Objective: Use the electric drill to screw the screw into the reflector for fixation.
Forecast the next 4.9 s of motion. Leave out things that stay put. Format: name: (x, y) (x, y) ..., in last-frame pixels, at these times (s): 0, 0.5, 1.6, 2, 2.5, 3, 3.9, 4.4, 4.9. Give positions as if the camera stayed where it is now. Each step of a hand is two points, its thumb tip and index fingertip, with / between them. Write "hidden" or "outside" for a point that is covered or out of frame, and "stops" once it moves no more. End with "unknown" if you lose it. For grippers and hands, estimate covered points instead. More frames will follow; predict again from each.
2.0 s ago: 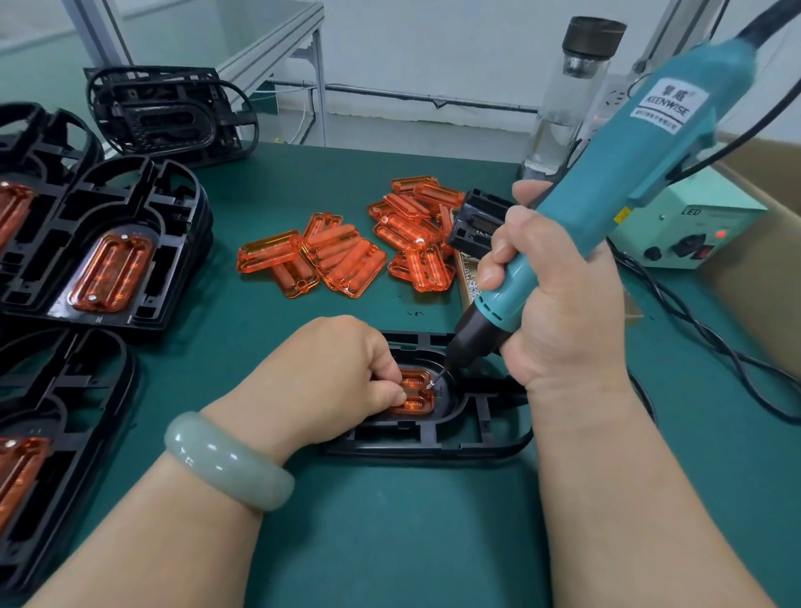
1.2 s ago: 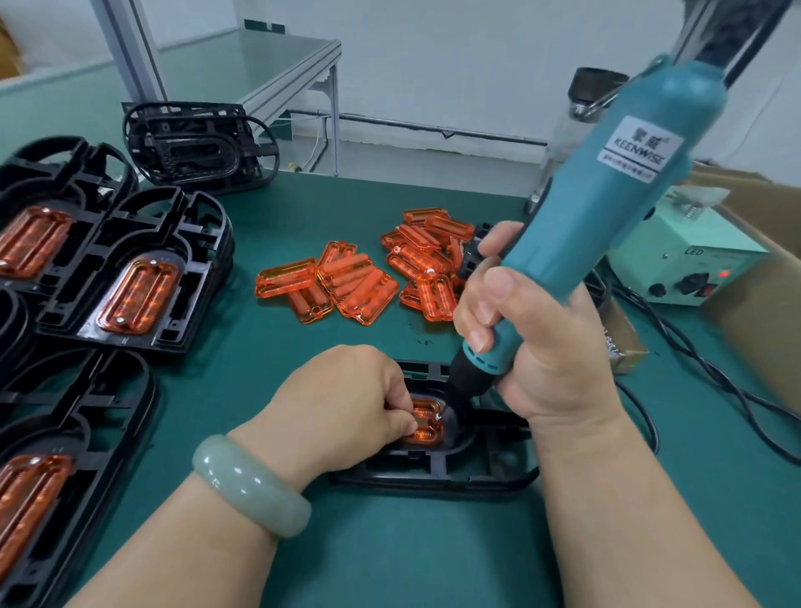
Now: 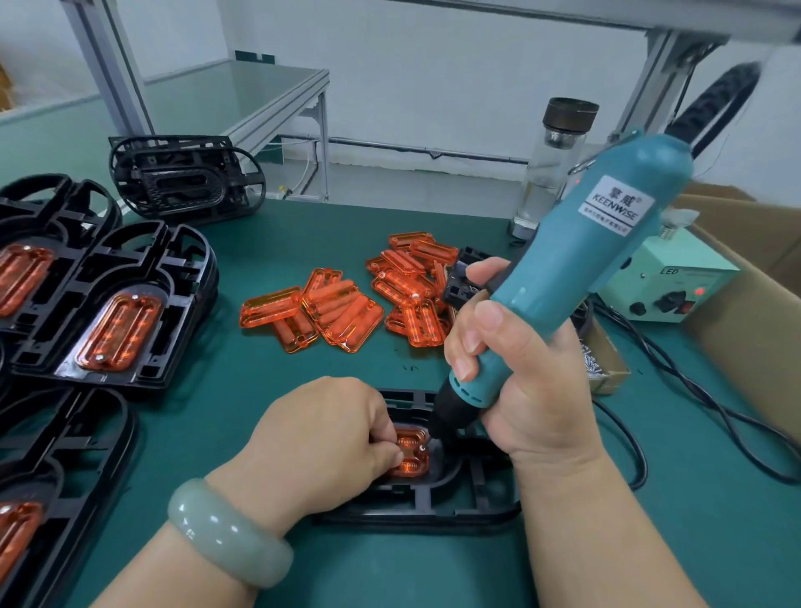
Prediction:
teal electric screwdriver: (571, 257) (598, 273) (583, 297) (597, 312) (602, 333) (605, 333) (605, 327) stops
orange reflector: (400, 451) (402, 449) (384, 441) stops
left hand: (406, 438)/(393, 434) (407, 444)/(398, 436) (358, 362)/(366, 330) (350, 316)/(369, 325) (385, 351)/(397, 340) (404, 355)/(420, 356) (414, 355)/(428, 370) (414, 354)/(420, 373) (386, 355)/(383, 347)
right hand: (465, 309)/(461, 273) (512, 284)/(511, 260) (519, 283)/(524, 270) (547, 278)/(552, 273) (582, 282)/(586, 294) (586, 279)/(588, 295) (577, 276)/(586, 286) stops

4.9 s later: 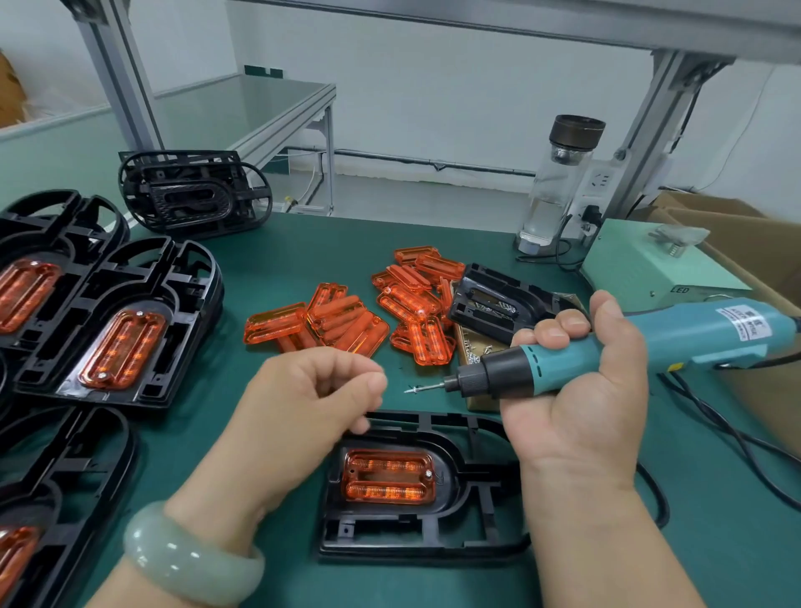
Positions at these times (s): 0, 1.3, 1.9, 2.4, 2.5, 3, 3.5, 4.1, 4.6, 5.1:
teal electric screwdriver: (623, 349) (569, 320) (561, 318) (556, 311) (555, 307) (514, 267) (504, 273) (494, 272) (511, 278) (535, 289)
black plastic base: (423, 488) (449, 485) stops
orange reflector: (389, 478) (422, 475) stops
small silver screw: (412, 390) (398, 453) (398, 454) (396, 455) (395, 456) (393, 458) hidden hidden hidden hidden
left hand: (393, 378)/(390, 370) (403, 488)/(402, 432) (402, 487)/(401, 437) (402, 487)/(401, 437) (402, 486)/(401, 437) (403, 487)/(402, 441) (413, 489)/(413, 473) (421, 486)/(416, 465) (416, 485)/(396, 464) (414, 482)/(405, 442)
right hand: (592, 298)/(600, 307) (499, 311)/(507, 296) (487, 314)/(497, 298) (475, 316)/(485, 298) (473, 316)/(485, 297) (401, 324)/(408, 287) (402, 331)/(396, 286) (390, 344)/(393, 305) (408, 338)/(419, 317) (426, 337)/(428, 297)

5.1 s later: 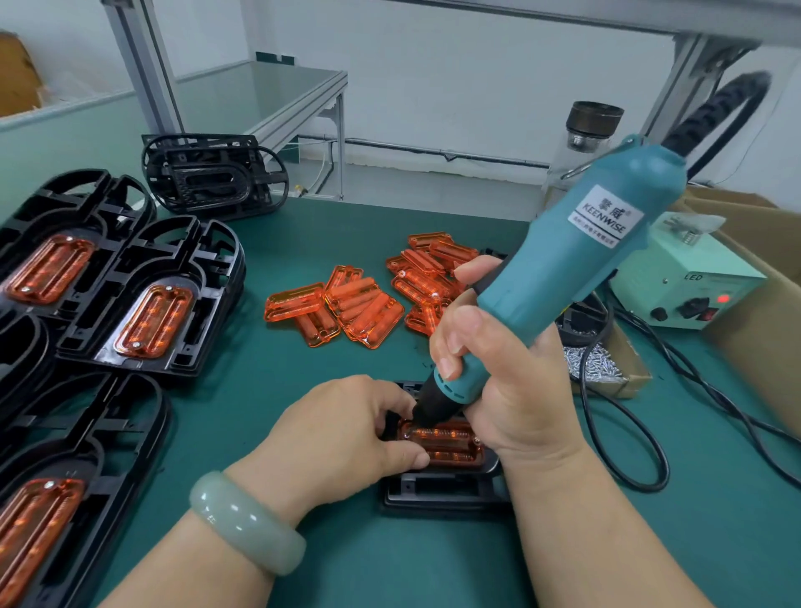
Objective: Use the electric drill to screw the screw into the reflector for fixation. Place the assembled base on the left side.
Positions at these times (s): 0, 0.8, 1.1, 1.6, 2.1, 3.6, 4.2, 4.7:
teal electric screwdriver: (557, 266) (644, 298) (634, 315) (629, 316) (639, 315) (624, 331) (612, 328) (610, 331)
black plastic base: (463, 454) (469, 454) (472, 453) (475, 456) (471, 459) (210, 333) (184, 286) (180, 294)
orange reflector: (441, 443) (442, 443) (444, 442) (453, 447) (441, 449) (194, 360) (168, 310) (164, 321)
left hand: (432, 453)/(423, 416) (431, 452)/(426, 407) (425, 419)/(423, 403) (485, 397)/(468, 393) (477, 412)/(474, 390) (176, 282)/(149, 267) (133, 245)/(108, 257) (135, 261)/(105, 223)
right hand: (451, 310)/(453, 274) (576, 277)/(585, 260) (595, 281)/(603, 273) (594, 284)/(598, 274) (600, 285)/(608, 273) (601, 289)/(606, 291) (581, 289)/(586, 290) (579, 292)/(586, 291)

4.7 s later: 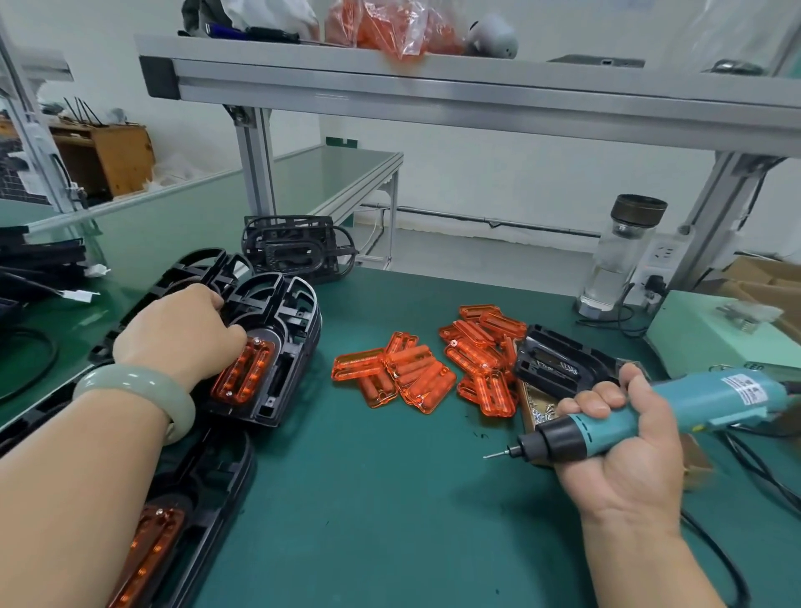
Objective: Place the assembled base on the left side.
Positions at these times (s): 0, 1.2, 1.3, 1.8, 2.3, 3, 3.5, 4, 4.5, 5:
teal electric screwdriver: (657, 414) hidden hidden hidden hidden hidden hidden (626, 404) (654, 408) (670, 417)
black plastic base: (259, 347) (241, 346) stops
black plastic base: (298, 248) (298, 248) (298, 248) hidden hidden hidden hidden (417, 326) (442, 325) (447, 374)
stack of black plastic bases: (298, 242) (298, 242) (298, 242) hidden hidden hidden hidden hidden (390, 329) (390, 329)

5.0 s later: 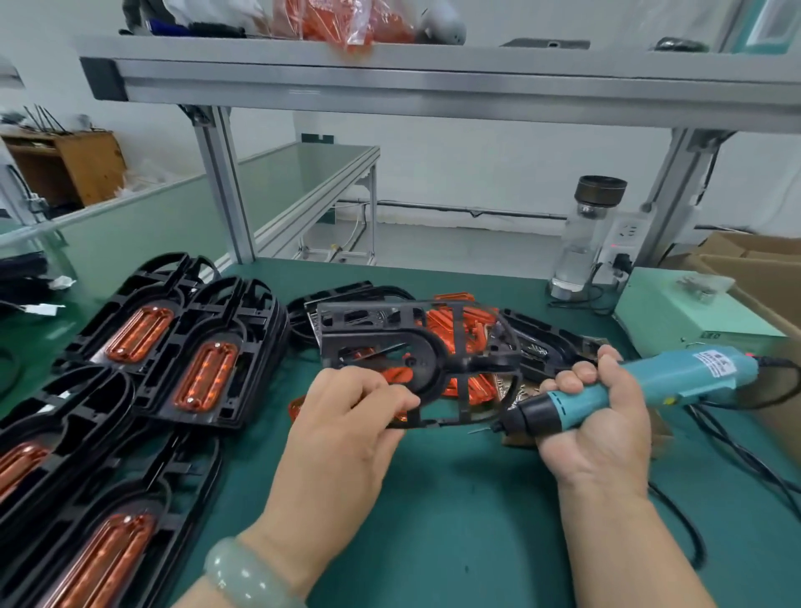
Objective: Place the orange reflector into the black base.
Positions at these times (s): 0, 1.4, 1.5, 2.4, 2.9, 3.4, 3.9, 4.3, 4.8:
teal electric screwdriver: (628, 390) (665, 392) (664, 391) (653, 390) stops
black plastic base: (413, 364) (438, 499) stops
orange reflector: hidden (417, 383) (417, 381) (409, 391) (410, 402) (398, 473) (394, 483) stops
left hand: (392, 430)/(408, 398) (427, 389)/(411, 362) (420, 383)/(412, 358) (384, 373)/(423, 398) (390, 379)/(418, 404) (405, 445)/(410, 441) (403, 455)/(403, 452) (394, 468)/(387, 465) (394, 479)/(385, 480)
right hand: (592, 351)/(607, 353) (620, 350)/(636, 352) (622, 350)/(638, 352) (609, 351)/(624, 354) stops

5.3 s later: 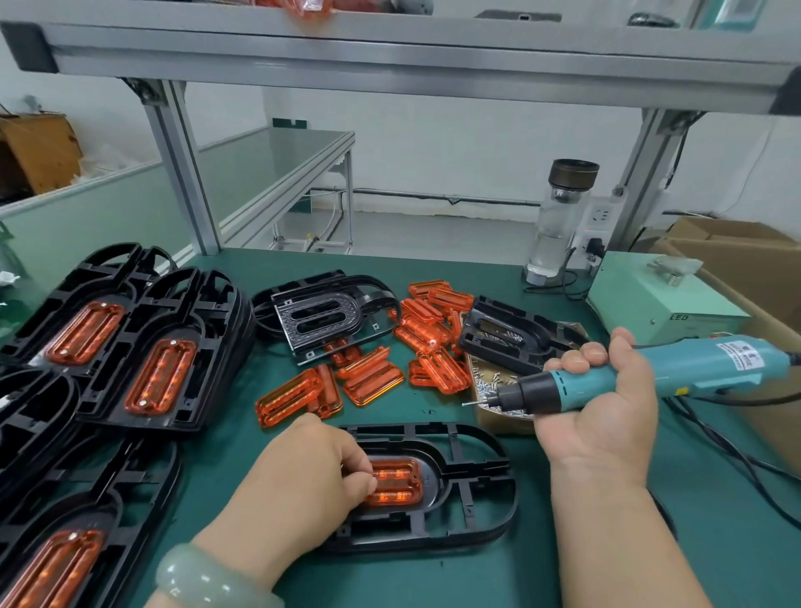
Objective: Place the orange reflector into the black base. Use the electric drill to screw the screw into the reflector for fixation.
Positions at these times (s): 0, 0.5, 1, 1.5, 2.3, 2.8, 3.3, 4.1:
teal electric screwdriver: (645, 375) (635, 376) (630, 370) (625, 370) (609, 381) (588, 385) (586, 384) (585, 379)
left hand: (382, 466)/(374, 480) (489, 361)/(498, 357) (489, 377)/(498, 380) (515, 346)/(528, 347) (378, 391)/(380, 366) (394, 409)/(408, 402) (398, 411)/(413, 409) (412, 413)/(430, 411)
right hand: (606, 333)/(618, 337) (599, 338)/(614, 337) (587, 338)/(604, 332) (586, 337)/(600, 331) (578, 338)/(589, 339) (572, 337)/(577, 345) (571, 337)/(576, 345) (561, 336)/(572, 337)

